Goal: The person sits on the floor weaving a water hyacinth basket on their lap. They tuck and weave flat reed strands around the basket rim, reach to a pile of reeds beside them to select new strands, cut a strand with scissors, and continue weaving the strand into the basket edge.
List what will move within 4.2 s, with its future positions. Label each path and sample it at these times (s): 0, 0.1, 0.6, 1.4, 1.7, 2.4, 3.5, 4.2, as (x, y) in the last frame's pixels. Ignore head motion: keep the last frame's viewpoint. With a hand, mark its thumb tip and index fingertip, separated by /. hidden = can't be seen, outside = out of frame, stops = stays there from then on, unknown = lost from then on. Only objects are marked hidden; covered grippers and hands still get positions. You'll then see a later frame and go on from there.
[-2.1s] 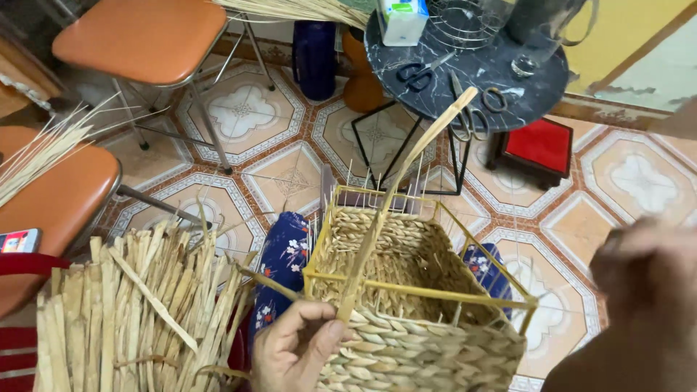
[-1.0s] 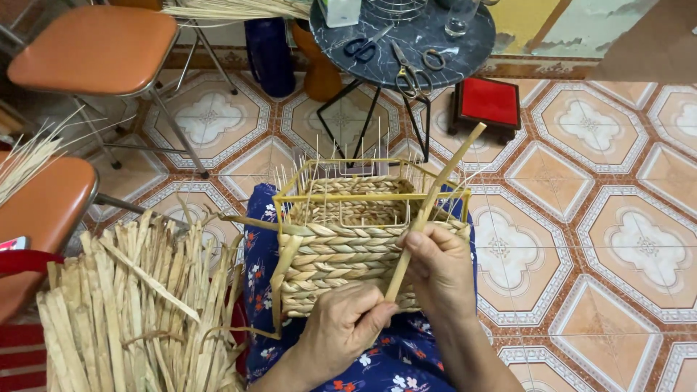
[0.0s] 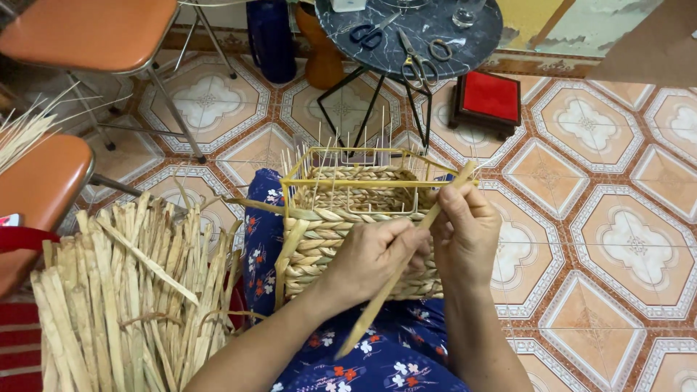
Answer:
woven basket with yellow wire frame: (365, 223) (365, 223) (365, 223) (365, 223) (365, 223) (373, 222) (372, 219) (384, 216)
flat dried reed strand: (405, 261) (410, 264) (410, 276) (388, 262) (410, 239) (427, 221) (403, 223) (367, 264)
left hand: (425, 243)/(418, 262) (429, 237)/(423, 255) (398, 291)/(387, 308) (355, 325)/(359, 341) (356, 306)/(366, 317) (324, 231)/(324, 209) (320, 220)/(310, 222) (350, 210)/(345, 201)
right hand: (455, 189)/(446, 202) (455, 190)/(449, 201) (478, 194)/(473, 205) (639, 201)/(606, 217) (473, 237)/(439, 232) (426, 223)/(431, 212) (367, 223)/(370, 212) (382, 280)/(391, 272)

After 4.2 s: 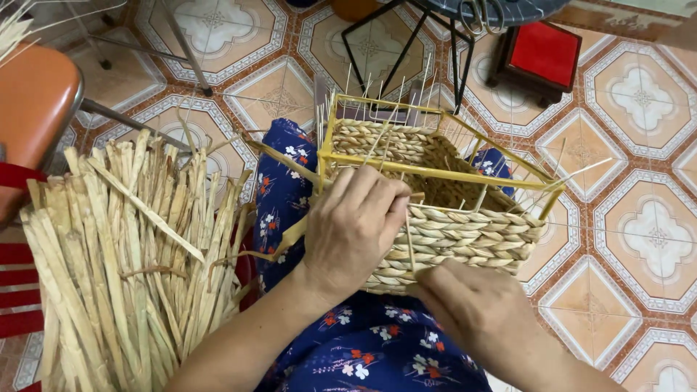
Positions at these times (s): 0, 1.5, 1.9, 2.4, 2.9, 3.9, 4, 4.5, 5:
flat dried reed strand: (414, 267) (438, 215) (427, 152) (426, 174) (426, 182) (413, 222) (407, 234) (393, 255) (373, 277)
left hand: (401, 201)/(398, 191) (391, 226)/(398, 214) (391, 223)/(393, 214) (372, 262)/(400, 238) (387, 252)/(398, 236) (390, 285)/(377, 278) (384, 301)/(370, 294) (363, 287)/(372, 276) (350, 324)/(356, 329)
right hand: (428, 285)/(440, 277) (460, 186)/(425, 169) (439, 120)/(434, 116) (412, 194)/(408, 191) (404, 200)/(400, 198) (446, 256)/(447, 226) (430, 247)/(435, 217) (420, 236)/(426, 218) (429, 221)/(435, 213)

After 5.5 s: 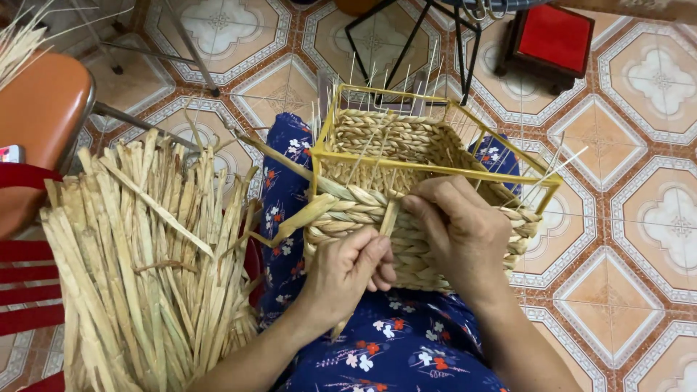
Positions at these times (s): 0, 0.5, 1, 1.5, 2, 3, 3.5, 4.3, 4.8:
flat dried reed strand: (370, 259) (384, 261) (437, 296) (469, 95) (442, 215) (426, 127) (412, 152) (412, 188) (429, 250)
left hand: (381, 243)/(388, 260) (385, 276)/(376, 280) (388, 214)/(395, 190) (396, 192)/(390, 186) (390, 193)/(383, 187) (399, 215)/(394, 205) (395, 225)/(402, 208) (392, 214)/(400, 190) (392, 214)/(403, 191)
right hand: (408, 199)/(419, 194) (412, 206)/(417, 201) (407, 262)/(407, 246) (500, 73)/(512, 36) (447, 205)/(441, 177) (443, 100)/(444, 92) (407, 150)/(393, 147) (446, 168)/(447, 146) (443, 277)/(457, 269)

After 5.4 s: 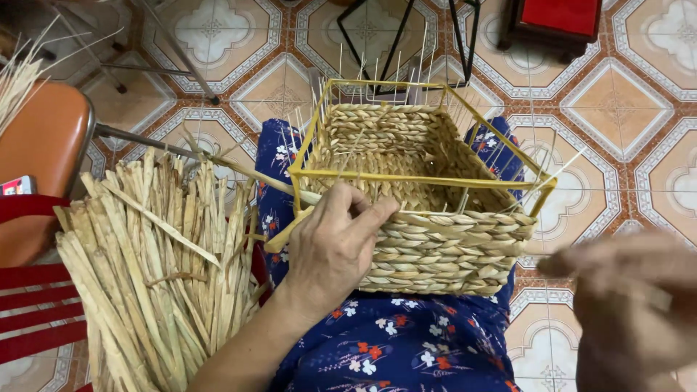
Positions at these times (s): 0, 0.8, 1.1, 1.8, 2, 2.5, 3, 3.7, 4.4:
flat dried reed strand: (394, 209) (413, 148) (389, 169) (389, 180) (407, 158) (398, 185) (411, 148) (404, 170) (403, 176)
left hand: (372, 221)/(389, 202) (393, 219)/(394, 200) (393, 217)/(378, 202) (393, 216)/(373, 199) (394, 216)/(373, 198) (390, 212)/(369, 193) (384, 237)/(404, 217) (390, 240)/(408, 223) (395, 231)/(400, 216)
right hand: (563, 297)/(554, 297) (416, 207)/(393, 195) (397, 205)/(387, 205) (399, 169)/(405, 181) (404, 145)/(416, 146) (420, 172)/(384, 143) (413, 138)/(405, 153) (408, 173)/(401, 183) (407, 199)/(417, 203)

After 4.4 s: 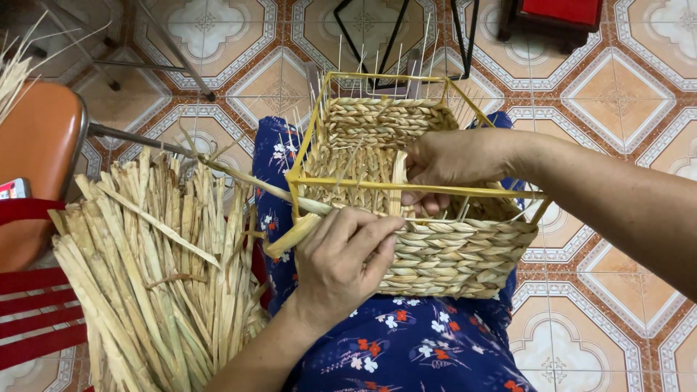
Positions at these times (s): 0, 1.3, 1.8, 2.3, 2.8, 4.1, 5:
flat dried reed strand: (399, 176) (411, 226) (421, 290) (413, 131) (407, 169) (401, 156) (404, 174)
left hand: (391, 233)/(396, 219) (384, 220)/(391, 195) (391, 221)/(402, 203) (395, 216)/(384, 208) (400, 226)/(392, 212) (398, 236)/(404, 216) (397, 241)/(408, 223)
right hand: (404, 198)/(414, 202) (421, 269)/(423, 256) (445, 344)/(452, 326) (463, 42)/(447, 49) (410, 219)/(393, 212) (406, 146)/(397, 153) (401, 180)/(387, 181)

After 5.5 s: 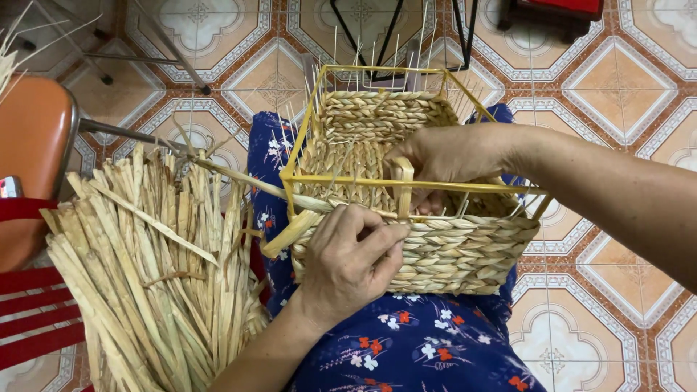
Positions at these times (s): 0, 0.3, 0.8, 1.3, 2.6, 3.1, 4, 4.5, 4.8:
flat dried reed strand: (405, 180) (403, 180) (406, 185) (408, 213) (437, 171) (413, 187) (407, 170) (407, 185) (404, 190)
left hand: (399, 241)/(402, 228) (405, 240)/(399, 229) (413, 230)/(400, 228) (398, 227)/(400, 205) (398, 225)/(412, 200) (402, 223)/(393, 210) (395, 244)/(399, 228) (384, 243)/(397, 228) (387, 246)/(399, 231)
right hand: (404, 209)/(402, 203) (403, 210)/(396, 203) (412, 212)/(413, 217) (441, 238)/(439, 204) (445, 117)/(427, 113) (406, 190)/(408, 192) (409, 151)/(402, 148) (403, 196)/(393, 197) (401, 206)/(388, 205)

